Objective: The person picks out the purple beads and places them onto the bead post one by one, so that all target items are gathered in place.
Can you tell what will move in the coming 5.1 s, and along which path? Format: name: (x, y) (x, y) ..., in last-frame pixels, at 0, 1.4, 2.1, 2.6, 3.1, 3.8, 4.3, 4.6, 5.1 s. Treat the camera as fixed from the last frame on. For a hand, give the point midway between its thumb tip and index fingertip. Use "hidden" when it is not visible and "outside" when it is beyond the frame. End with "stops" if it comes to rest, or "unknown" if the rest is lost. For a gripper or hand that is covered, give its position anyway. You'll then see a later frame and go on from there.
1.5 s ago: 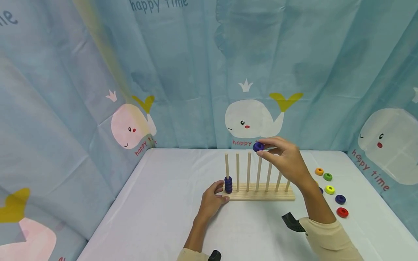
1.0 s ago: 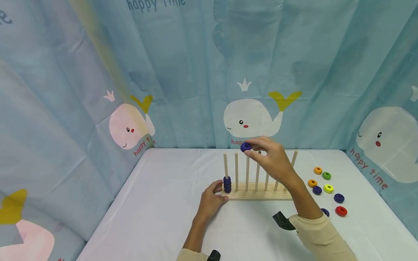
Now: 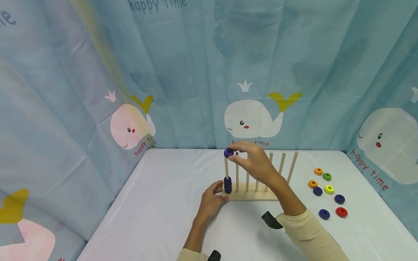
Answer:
purple bead: (229, 153) (227, 176) stops
right hand: (225, 154) (227, 154) (247, 151) (272, 154) (296, 160) (324, 172) (339, 179) (342, 182) (344, 190)

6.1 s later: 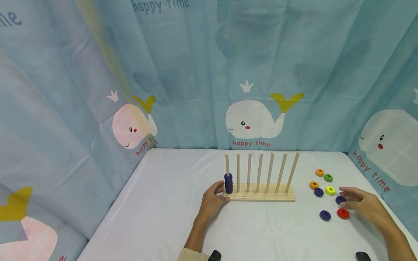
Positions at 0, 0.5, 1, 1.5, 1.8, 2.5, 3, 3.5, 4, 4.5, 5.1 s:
purple bead: (340, 200) (341, 200) (340, 194) (338, 185) (336, 182) (327, 169) (322, 162) (315, 155) (306, 151) (292, 149) (278, 149)
right hand: (340, 198) (339, 200) (340, 194) (338, 184) (336, 182) (325, 171) (322, 163) (315, 157) (305, 153) (291, 150) (276, 150)

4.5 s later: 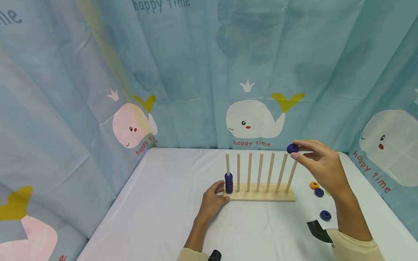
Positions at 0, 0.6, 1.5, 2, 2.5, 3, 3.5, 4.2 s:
purple bead: (293, 149) (279, 149) (258, 148) (251, 149) (242, 152) (234, 151) (229, 153) (228, 172)
right hand: (292, 150) (277, 150) (255, 149) (247, 151) (238, 153) (230, 153) (225, 154) (224, 153)

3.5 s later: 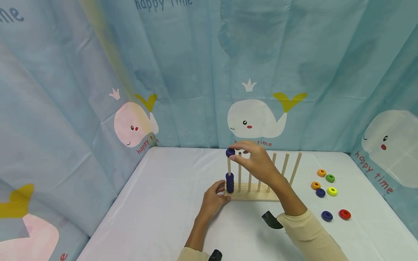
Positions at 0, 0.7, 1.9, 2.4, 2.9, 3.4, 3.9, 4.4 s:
purple bead: (231, 152) (229, 171) stops
right hand: (227, 153) (226, 153) (258, 155) (281, 158) (304, 162) (319, 165) (320, 170) (321, 175)

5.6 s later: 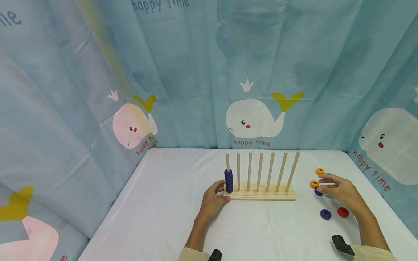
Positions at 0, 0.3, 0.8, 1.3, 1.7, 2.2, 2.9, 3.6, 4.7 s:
purple bead: (319, 192) (318, 192) (317, 193) (315, 194) (316, 191) (317, 179) (316, 168) (314, 158) (301, 148)
right hand: (318, 184) (318, 185) (316, 189) (313, 194) (313, 191) (315, 180) (313, 168) (313, 158) (300, 149)

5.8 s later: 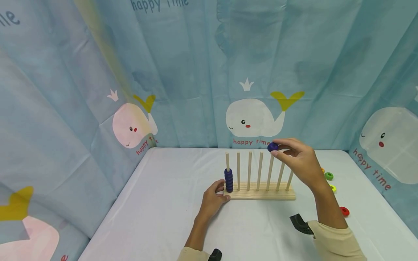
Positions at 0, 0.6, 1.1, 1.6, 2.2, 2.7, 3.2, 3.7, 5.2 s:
purple bead: (273, 147) (258, 150) (248, 151) (239, 150) (232, 153) (229, 151) (228, 167) stops
right hand: (271, 148) (256, 151) (245, 153) (236, 151) (228, 154) (225, 153) (224, 152) (229, 151) (283, 169)

